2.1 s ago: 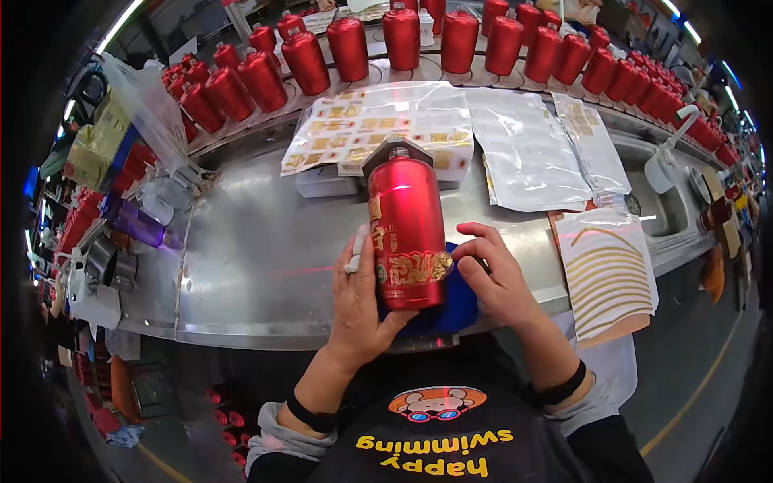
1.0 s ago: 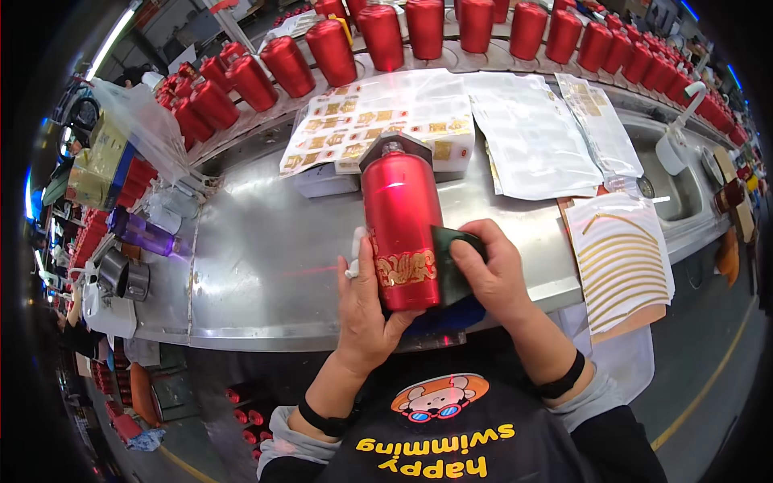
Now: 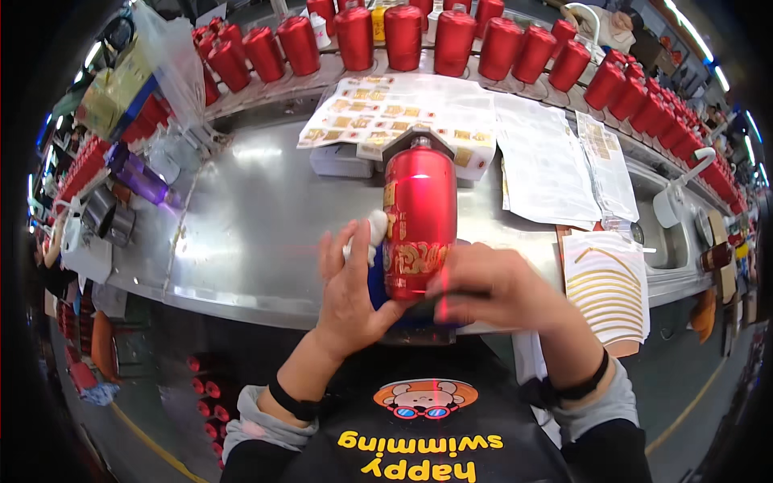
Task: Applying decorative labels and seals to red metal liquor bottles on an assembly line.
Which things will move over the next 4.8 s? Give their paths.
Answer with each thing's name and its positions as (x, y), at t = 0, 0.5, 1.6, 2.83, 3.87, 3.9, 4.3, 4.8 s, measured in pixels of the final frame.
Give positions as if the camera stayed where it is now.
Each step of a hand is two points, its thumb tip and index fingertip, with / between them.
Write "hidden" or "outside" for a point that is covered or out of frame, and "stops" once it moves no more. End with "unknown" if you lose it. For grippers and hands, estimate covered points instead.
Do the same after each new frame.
red metal liquor bottle: (420, 221) (436, 215) (451, 232) (446, 229) (454, 233) (454, 233) (453, 229) (441, 226)
dark green scraper: (444, 302) (456, 261) (440, 330) (491, 284) (503, 288) (502, 288) (502, 284) (488, 279)
left hand: (411, 294)/(366, 221) (420, 289)/(396, 213) (432, 308)/(412, 216) (436, 264)/(403, 204) (418, 245)/(427, 212) (416, 246)/(421, 212) (427, 277)/(421, 255) (409, 255)/(404, 249)
right hand: (434, 307)/(435, 296) (455, 258)/(456, 243) (433, 334)/(430, 316) (485, 276)/(496, 263) (498, 283)/(506, 273) (498, 283)/(506, 272) (495, 280)/(504, 270) (492, 264)/(494, 260)

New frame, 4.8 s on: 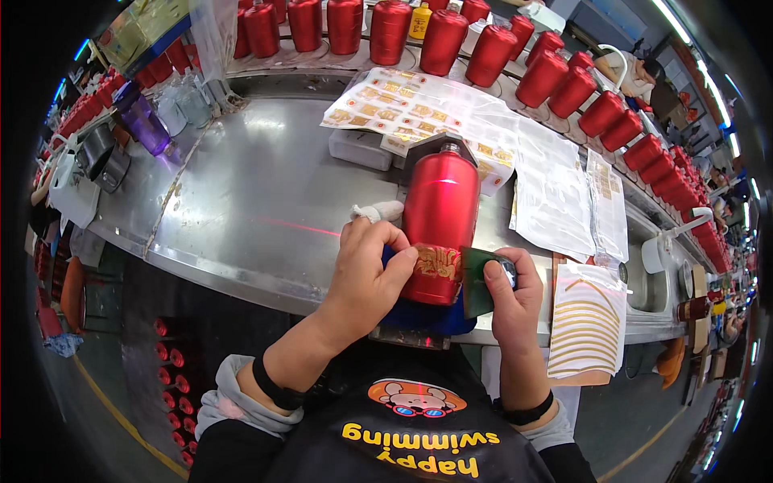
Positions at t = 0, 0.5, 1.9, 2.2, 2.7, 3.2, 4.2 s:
red metal liquor bottle: (438, 226) (440, 219) (383, 317) (414, 208) (441, 210) (460, 200) (450, 192)
thin gold strip decal: (588, 283) (588, 283) (539, 280) (516, 234) (437, 285) (452, 271) (446, 265)
left hand: (406, 254)/(401, 249) (428, 298)/(418, 234) (389, 381)/(341, 332) (416, 278)/(376, 214) (424, 285)/(415, 281) (430, 262)/(412, 233) (414, 275)/(408, 265)
right hand: (489, 263)/(491, 259) (486, 256)/(489, 255) (541, 284)/(542, 282) (524, 246)/(531, 243) (452, 294)/(461, 286) (472, 280)/(481, 275) (470, 271)/(479, 268)

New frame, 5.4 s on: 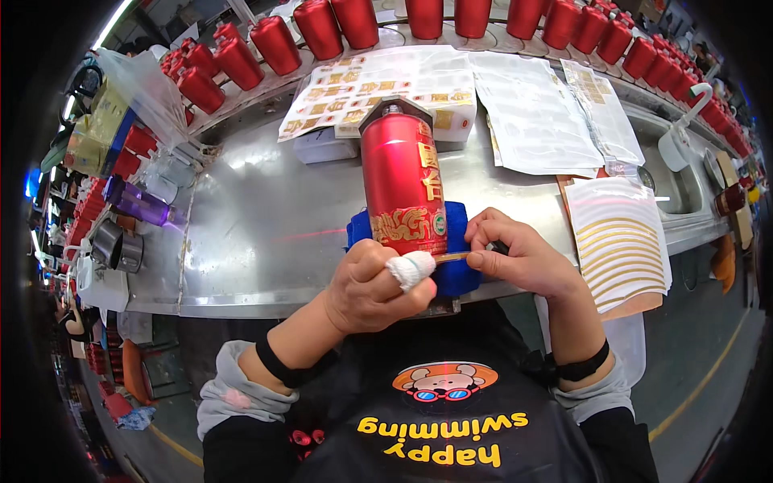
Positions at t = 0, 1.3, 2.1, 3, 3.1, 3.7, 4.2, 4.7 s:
left hand: (413, 288)/(425, 291) (409, 288)/(422, 291) (412, 284)/(428, 281) (399, 283)/(411, 285) (401, 285)/(414, 284) (401, 288)/(415, 285) (401, 287)/(412, 286) (417, 286)/(436, 278)

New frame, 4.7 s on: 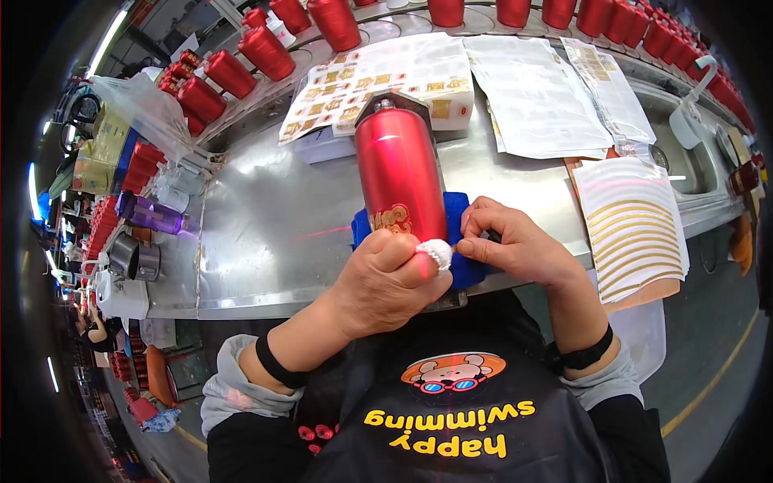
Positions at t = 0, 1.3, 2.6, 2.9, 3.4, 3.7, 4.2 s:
thin gold strip decal: (454, 248) (430, 256) (425, 258) (428, 258) (422, 258) (431, 257) (416, 259)
left hand: (416, 287)/(436, 279) (406, 287)/(420, 284) (413, 253)/(374, 205) (416, 250)/(376, 203) (411, 249)/(372, 204) (414, 249)/(374, 202) (399, 269)/(365, 228)
right hand: (459, 251)/(473, 249) (451, 253)/(468, 247) (438, 267)/(456, 248) stops

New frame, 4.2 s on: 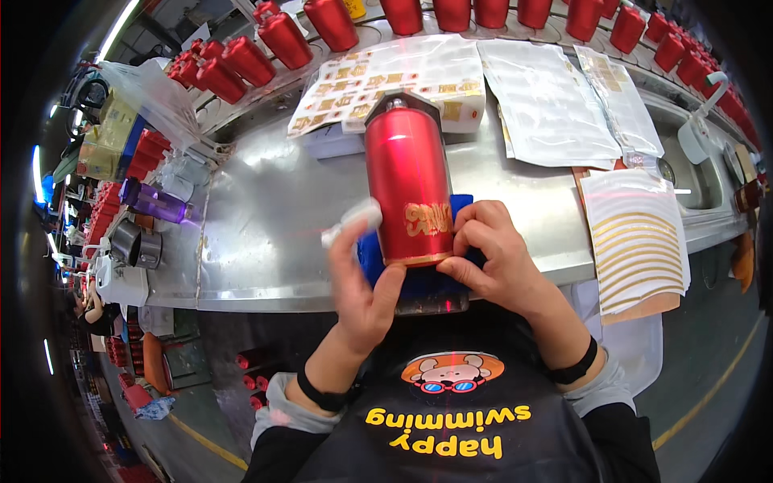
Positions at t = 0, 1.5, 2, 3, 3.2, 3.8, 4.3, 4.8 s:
red metal liquor bottle: (409, 185) (410, 183) (412, 182) (413, 185) (398, 188) (398, 214) (403, 208) (426, 196)
thin gold strip decal: (420, 260) (416, 256) (422, 255) (417, 260) (412, 261) (413, 301) (416, 291) (439, 279)
gold square text decal: hidden hidden hidden hidden hidden (642, 114) (611, 85) (536, 88)
left hand: (402, 269)/(371, 226) (426, 263)/(388, 199) (427, 267)/(393, 201) (413, 261)/(399, 219) (412, 261)/(370, 205) (412, 295)/(362, 239) (424, 294)/(360, 224) (443, 279)/(382, 203)
right hand: (440, 268)/(464, 251) (458, 234)/(457, 217) (468, 238)/(466, 224) (473, 240)/(467, 223) (604, 181)/(582, 161) (647, 116)/(644, 115) (610, 87)/(614, 91) (550, 85)/(558, 81)

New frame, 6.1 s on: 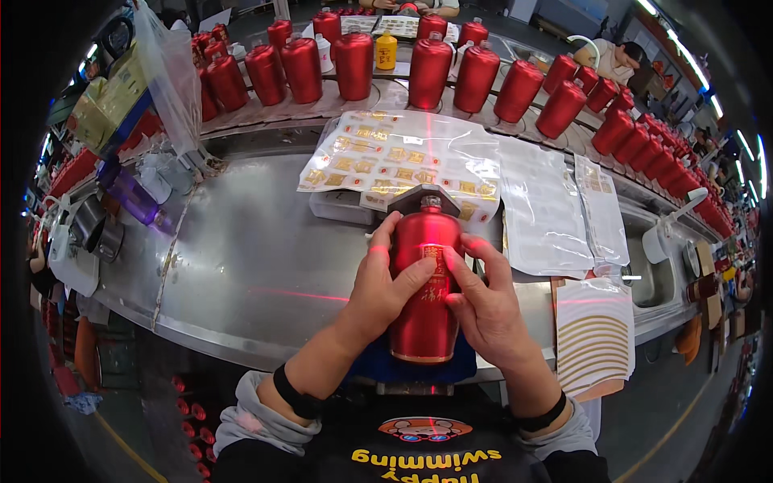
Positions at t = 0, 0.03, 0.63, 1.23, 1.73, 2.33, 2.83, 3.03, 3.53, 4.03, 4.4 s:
dark green scraper: hidden hidden hidden hidden hidden (436, 248) (455, 339) (475, 232) (494, 257) hidden hidden
gold square text decal: (432, 273) (432, 273) (431, 274) (430, 271) (428, 270) (426, 274) (428, 270) (431, 265) (428, 265) (419, 260) (418, 292)
left hand: (426, 256)/(400, 218) (428, 259)/(399, 218) (420, 252)/(399, 218) (423, 246)/(400, 217) (421, 252)/(398, 216) (422, 329)/(381, 245) (427, 356)/(378, 276) (428, 355)/(382, 271) (433, 391)/(440, 320) (427, 335)/(439, 298) (417, 216)/(427, 228)
right hand: (444, 297)/(446, 253) (443, 298)/(445, 253) (442, 302)/(443, 256) (439, 303)/(441, 254) (439, 303)/(441, 252) (434, 237)/(434, 219) (442, 348)/(440, 334) (459, 243)/(464, 228) (485, 253)/(492, 244) (560, 174)/(545, 157) (455, 47)/(468, 44)

